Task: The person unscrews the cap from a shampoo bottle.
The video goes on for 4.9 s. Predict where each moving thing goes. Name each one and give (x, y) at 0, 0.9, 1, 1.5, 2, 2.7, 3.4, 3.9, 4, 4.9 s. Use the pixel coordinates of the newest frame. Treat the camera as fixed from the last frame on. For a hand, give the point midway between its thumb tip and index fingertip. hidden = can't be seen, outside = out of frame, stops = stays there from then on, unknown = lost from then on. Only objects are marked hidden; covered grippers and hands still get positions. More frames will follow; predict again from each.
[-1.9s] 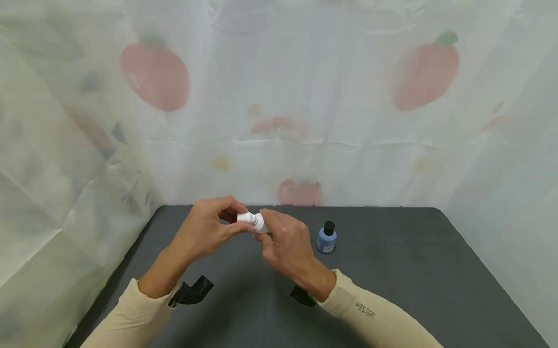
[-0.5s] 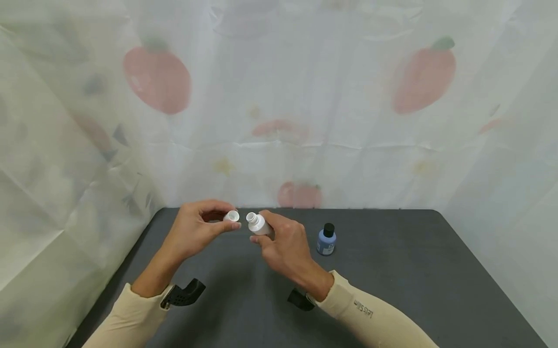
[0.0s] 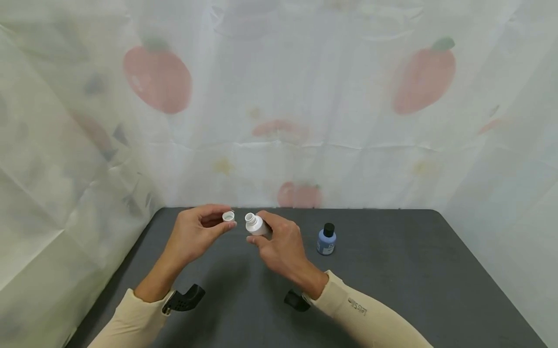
small white shampoo bottle: (256, 226) (251, 228) (252, 228) (250, 229) (249, 230) (249, 232) (248, 235) (253, 236) stops
white screw cap: (228, 217) (226, 220) (225, 221) (225, 223) (224, 225) (224, 228) (223, 231) (225, 233) (226, 234) (233, 238)
left hand: (227, 219) (224, 222) (223, 222) (221, 224) (220, 225) (219, 228) (219, 232) (221, 233) (222, 234) (230, 238)

